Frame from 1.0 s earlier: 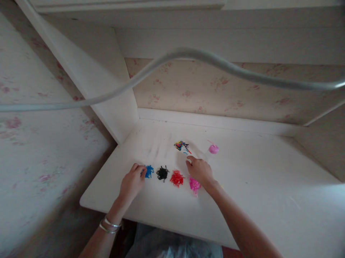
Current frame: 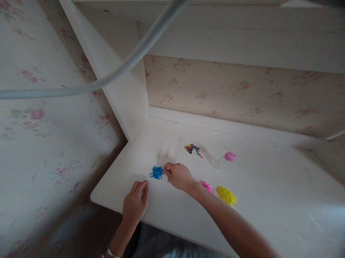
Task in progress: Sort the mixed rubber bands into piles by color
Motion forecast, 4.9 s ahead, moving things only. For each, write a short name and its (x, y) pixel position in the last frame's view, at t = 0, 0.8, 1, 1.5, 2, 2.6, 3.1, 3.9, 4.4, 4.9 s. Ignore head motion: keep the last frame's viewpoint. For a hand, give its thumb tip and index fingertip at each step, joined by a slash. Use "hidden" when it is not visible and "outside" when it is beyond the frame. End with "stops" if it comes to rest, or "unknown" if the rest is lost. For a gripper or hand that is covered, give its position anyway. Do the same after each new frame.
blue rubber band: hidden hidden hidden (195, 151) (193, 157) (157, 174) hidden hidden hidden hidden
black rubber band: hidden hidden hidden hidden hidden hidden hidden (197, 152) (178, 167) (178, 174)
left hand: (147, 186)/(148, 183) (157, 184)/(158, 182) (183, 178)/(184, 179) (198, 155)/(197, 153) (190, 157)/(189, 158) (157, 177)/(156, 176) (155, 184)/(153, 182) (154, 187)/(152, 187) stops
right hand: (166, 169)/(166, 170) (205, 206)/(200, 205) (215, 219)/(209, 215) (214, 218)/(207, 213) (213, 219)/(205, 214) (210, 220)/(203, 216) (211, 208)/(205, 206) (199, 153)/(200, 155) (183, 169)/(181, 171) (183, 177)/(181, 180)

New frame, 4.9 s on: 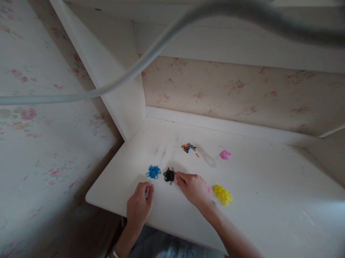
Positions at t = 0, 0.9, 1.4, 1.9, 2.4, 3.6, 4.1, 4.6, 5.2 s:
black rubber band: hidden hidden hidden hidden (187, 150) (169, 174) (164, 180) stops
left hand: (151, 187)/(150, 187) (164, 184)/(163, 184) (166, 184)/(167, 183) (180, 167)/(179, 167) (190, 152)/(186, 151) (170, 175)/(169, 174) (163, 187)/(164, 184) (156, 188)/(158, 185) (155, 184)/(157, 182)
right hand: (178, 176)/(177, 179) (201, 212)/(193, 212) (199, 212)/(192, 211) (199, 212)/(193, 211) (201, 210)/(194, 211) (217, 219)/(209, 213) unknown

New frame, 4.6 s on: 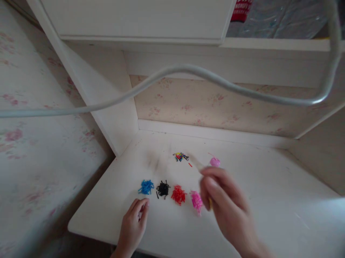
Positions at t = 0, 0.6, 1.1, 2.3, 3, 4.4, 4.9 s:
black rubber band: hidden (187, 159) (179, 166) hidden hidden hidden hidden
black rubber band: hidden hidden hidden (185, 165) (185, 165) (159, 196) hidden
left hand: (148, 206)/(150, 202) (147, 201)/(150, 199) (147, 203)/(149, 200) (157, 202)/(160, 198) (186, 169)/(183, 171) (158, 200)/(158, 201) (161, 201)/(163, 201)
right hand: (195, 178)/(187, 180) (189, 159)/(188, 160) (182, 164)/(180, 166) (202, 229)/(197, 223) (222, 217)/(217, 214) (225, 217)/(222, 215) (223, 216)/(220, 214)

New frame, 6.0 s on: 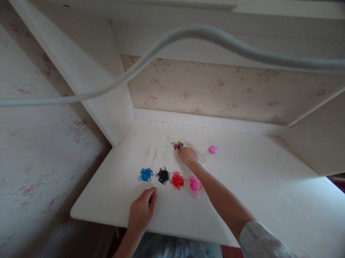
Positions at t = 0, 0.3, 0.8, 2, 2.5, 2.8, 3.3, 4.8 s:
black rubber band: hidden (180, 148) (174, 160) hidden hidden hidden hidden hidden
red rubber band: (189, 153) (189, 153) (189, 153) (189, 153) (189, 153) (188, 151) (180, 175) hidden
left hand: (155, 194)/(157, 190) (155, 195)/(157, 191) (156, 196)/(158, 192) (166, 179)/(168, 178) (192, 157)/(187, 155) (191, 153)/(189, 155) (182, 174)/(181, 176) (144, 194)/(146, 190)
right hand: (180, 151)/(181, 151) (182, 149)/(182, 150) (178, 162)/(177, 165) (214, 207)/(210, 204) (215, 203)/(209, 201) (214, 204)/(207, 201) (213, 204)/(207, 202) (179, 150)/(181, 150)

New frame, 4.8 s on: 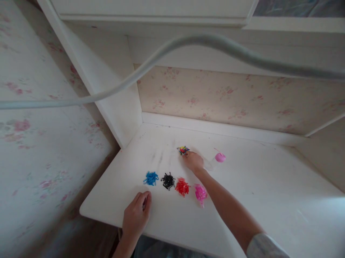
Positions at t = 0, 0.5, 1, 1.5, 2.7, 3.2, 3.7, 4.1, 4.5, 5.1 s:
blue rubber band: hidden (187, 152) (153, 175) (153, 176) hidden hidden hidden hidden hidden hidden
blue rubber band: hidden hidden hidden hidden (180, 151) (179, 150) (171, 151) (165, 149) (154, 169) hidden
left hand: (149, 198)/(151, 195) (149, 198)/(151, 195) (149, 199)/(151, 197) (150, 198)/(152, 197) (180, 152)/(181, 151) (180, 151)/(179, 152) (170, 149)/(168, 151) (163, 146)/(161, 150) (152, 169)/(151, 168) (146, 185)/(147, 182)
right hand: (185, 155)/(186, 156) (188, 154)/(189, 157) (155, 174)/(156, 179) (157, 177)/(157, 181) (225, 214)/(221, 211) (224, 215)/(219, 210) (223, 215)/(218, 211) stops

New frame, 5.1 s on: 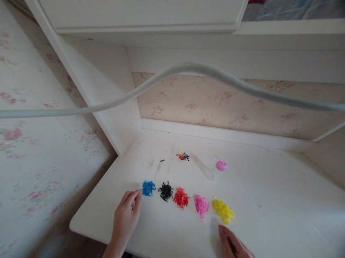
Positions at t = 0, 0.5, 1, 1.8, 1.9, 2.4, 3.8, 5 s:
black rubber band: (162, 161) (162, 161) (162, 161) (192, 222) (203, 228) (204, 227) (204, 225) (166, 186)
left hand: (141, 196)/(143, 192) (131, 212)/(134, 209) (135, 214)/(137, 209) (141, 213)/(144, 209) (142, 213)/(145, 209) (175, 168)/(176, 170) (165, 195)/(166, 193) (165, 212)/(167, 210)

